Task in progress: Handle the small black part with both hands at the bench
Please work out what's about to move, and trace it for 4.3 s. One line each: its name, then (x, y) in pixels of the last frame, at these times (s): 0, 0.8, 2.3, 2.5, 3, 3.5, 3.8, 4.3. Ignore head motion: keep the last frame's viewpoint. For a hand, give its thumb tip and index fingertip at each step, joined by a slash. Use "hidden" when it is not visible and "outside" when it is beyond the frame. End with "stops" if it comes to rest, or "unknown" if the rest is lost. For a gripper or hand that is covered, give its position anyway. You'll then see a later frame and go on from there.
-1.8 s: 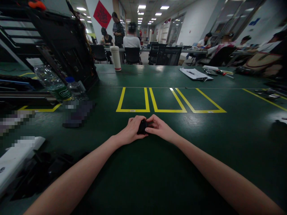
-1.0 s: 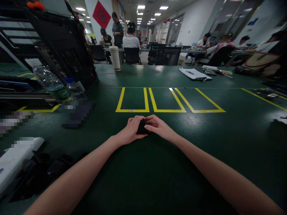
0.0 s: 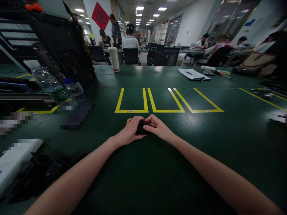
right hand: (145, 127)/(145, 123) (145, 130)/(144, 123) (146, 128)/(145, 124) (145, 127)/(144, 123) (145, 128)/(145, 123) (146, 134)/(146, 124) (146, 131)/(146, 122) (144, 130)/(143, 124)

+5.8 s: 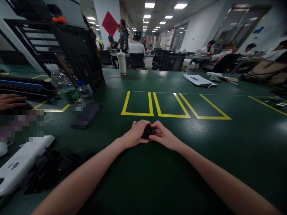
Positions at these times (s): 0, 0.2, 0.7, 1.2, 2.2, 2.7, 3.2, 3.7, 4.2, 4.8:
right hand: (150, 136)/(150, 129) (151, 130)/(150, 129) (151, 134)/(150, 130) (151, 132)/(149, 130) (152, 130)/(150, 129) (151, 133)/(150, 129) (151, 134)/(150, 129) (151, 133)/(150, 128) stops

